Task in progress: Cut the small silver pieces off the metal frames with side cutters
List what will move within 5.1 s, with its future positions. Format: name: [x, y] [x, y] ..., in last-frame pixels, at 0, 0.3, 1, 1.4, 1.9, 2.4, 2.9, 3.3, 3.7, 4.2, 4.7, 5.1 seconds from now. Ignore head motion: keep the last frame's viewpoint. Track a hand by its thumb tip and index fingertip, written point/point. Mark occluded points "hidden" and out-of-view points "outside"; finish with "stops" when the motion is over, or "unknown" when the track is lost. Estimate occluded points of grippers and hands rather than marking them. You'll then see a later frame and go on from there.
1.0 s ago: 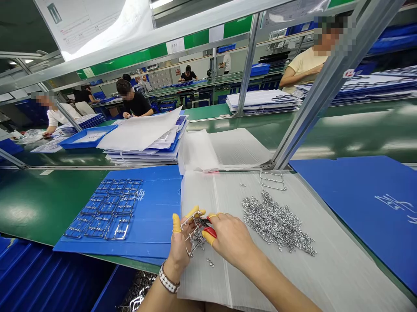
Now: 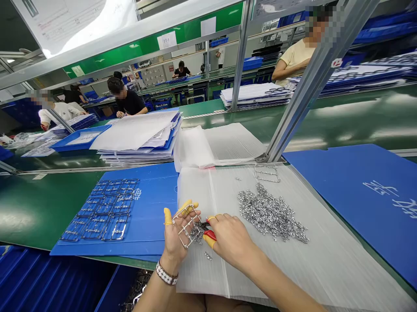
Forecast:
red-handled side cutters: [208, 231] [206, 230] [202, 237] [202, 237] [215, 232] [210, 233] [220, 226] [201, 229] [190, 232] [190, 232] [199, 226] [198, 223]
silver metal frame: [117, 228] [117, 228] [117, 228] [117, 228] [117, 228] [126, 232] [141, 224] [182, 226] [181, 229] [181, 229] [183, 229] [185, 230]
left hand: [167, 207]/[190, 202] [168, 209]/[190, 202] [168, 209]/[186, 200] [167, 211]/[186, 200] [118, 271]/[130, 246] [121, 249]/[130, 222] [130, 222]/[138, 199] [166, 207]/[183, 200] [165, 213]/[183, 203] [167, 213]/[183, 204] [168, 213]/[187, 206] [169, 212]/[189, 205]
right hand: [210, 232]/[212, 227] [210, 231]/[211, 227] [203, 237]/[204, 233] [205, 237]/[205, 234] [216, 231]/[215, 224] [207, 238]/[201, 219] [218, 229]/[214, 218] [203, 230]/[199, 221] [190, 232]/[191, 226] [191, 232]/[191, 226] [200, 227]/[201, 223] [201, 223]/[202, 219]

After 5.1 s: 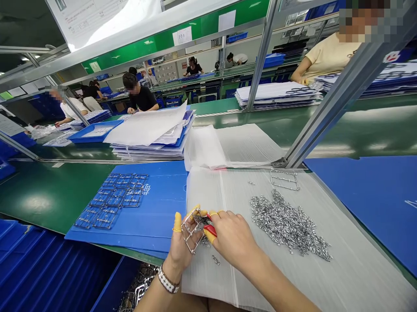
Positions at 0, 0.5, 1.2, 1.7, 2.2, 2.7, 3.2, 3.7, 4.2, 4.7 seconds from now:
red-handled side cutters: [208, 225] [208, 225] [209, 245] [219, 220] [214, 222] [199, 226] [221, 215] [207, 220] [201, 234] [202, 240]
silver metal frame: [193, 231] [194, 230] [190, 223] [186, 223] [194, 221] [207, 247] [200, 231] [187, 227] stops
left hand: [179, 211]/[198, 206] [181, 213]/[198, 206] [174, 206]/[193, 200] [173, 211]/[183, 197] [174, 209]/[195, 207] [184, 214]/[213, 227] [177, 213]/[196, 204] [172, 214]/[192, 203] [174, 210]/[190, 202] [172, 212]/[187, 203]
right hand: [211, 225]/[211, 221] [210, 226]/[213, 224] [213, 244]/[210, 233] [209, 224]/[211, 222] [215, 227]/[213, 227] [211, 226]/[198, 225] [219, 218]/[216, 212] [210, 225]/[208, 219] [203, 234]/[200, 221] [206, 241]/[205, 235]

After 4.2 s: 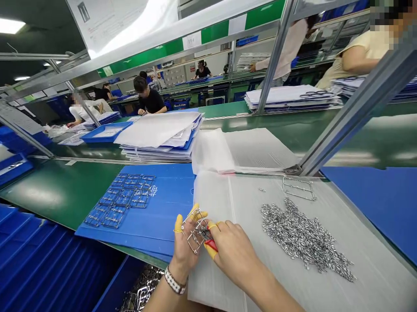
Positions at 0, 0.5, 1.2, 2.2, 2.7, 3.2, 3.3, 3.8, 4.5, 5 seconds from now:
red-handled side cutters: [209, 240] [209, 246] [212, 244] [220, 230] [211, 223] [205, 225] [207, 222] [214, 234] [224, 237] [223, 241]
silver metal frame: [195, 231] [194, 230] [193, 229] [194, 228] [123, 285] hidden hidden hidden hidden hidden
left hand: [182, 213]/[198, 206] [180, 215]/[195, 206] [177, 215]/[195, 205] [175, 213]/[198, 206] [111, 270]/[134, 259] [123, 294]/[124, 287] [127, 289]/[129, 282] [209, 229]/[212, 249] [207, 232]/[209, 235] [207, 236]/[210, 239]
right hand: [211, 240]/[208, 226] [214, 248]/[212, 241] [216, 244]/[215, 238] [220, 232]/[219, 225] [215, 228]/[210, 222] [210, 228]/[205, 223] [212, 226]/[205, 221] [211, 239]/[201, 219] [225, 242]/[221, 233] [226, 246]/[224, 246]

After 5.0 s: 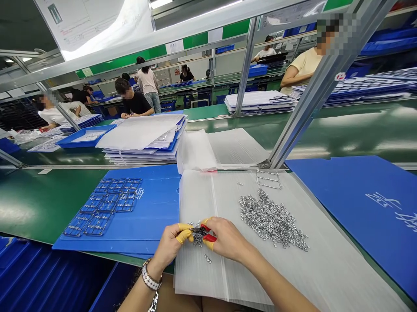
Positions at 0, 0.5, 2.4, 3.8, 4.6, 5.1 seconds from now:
red-handled side cutters: [206, 233] [208, 237] hidden [186, 229] [198, 221] [197, 222]
silver metal frame: [124, 205] [124, 205] [131, 207] [179, 229] [181, 229] [183, 230]
left hand: [192, 230]/[195, 232] [192, 232]/[196, 235] [143, 223]/[153, 195] [166, 213]/[182, 205] [167, 212]/[185, 206] [171, 212]/[189, 206]

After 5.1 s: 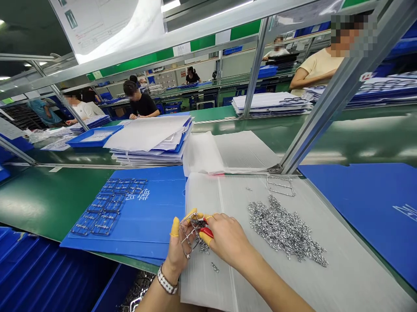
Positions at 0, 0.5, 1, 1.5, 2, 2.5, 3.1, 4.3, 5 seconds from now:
red-handled side cutters: [205, 228] [205, 229] [212, 237] [211, 237] [210, 236] [209, 236] [204, 245] [214, 217] [196, 235]
silver metal frame: [190, 236] [191, 235] [189, 230] [190, 230] [191, 230] [191, 229] [190, 228] [198, 205] [186, 233]
left hand: [177, 216]/[196, 211] [180, 217]/[196, 211] [175, 213]/[194, 208] [178, 215]/[194, 208] [178, 216]/[194, 208] [177, 216]/[193, 208] [176, 215]/[190, 207] [185, 224]/[179, 200] [169, 214]/[189, 208]
right hand: [205, 230]/[208, 227] [206, 230]/[209, 228] [214, 239]/[215, 233] [213, 239]/[213, 233] [212, 238]/[212, 232] [214, 239]/[213, 234] [205, 245]/[205, 237] [203, 218]/[201, 211] [196, 236]/[196, 230]

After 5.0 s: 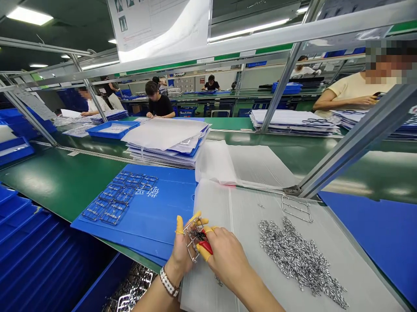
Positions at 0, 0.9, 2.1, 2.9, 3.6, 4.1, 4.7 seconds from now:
red-handled side cutters: [204, 242] [213, 243] [218, 240] [220, 247] [219, 245] [220, 250] [215, 254]
silver metal frame: [194, 237] [198, 239] [204, 243] [202, 237] [202, 236] stops
left hand: [180, 216]/[199, 213] [185, 217]/[205, 217] [193, 220]/[212, 220] [187, 215]/[209, 215] [187, 216]/[208, 214] stops
right hand: [204, 243]/[204, 237] [213, 243]/[214, 239] [220, 241]/[221, 239] [223, 249]/[224, 244] [222, 247]/[223, 243] [222, 251]/[223, 246] [221, 254]/[219, 249]

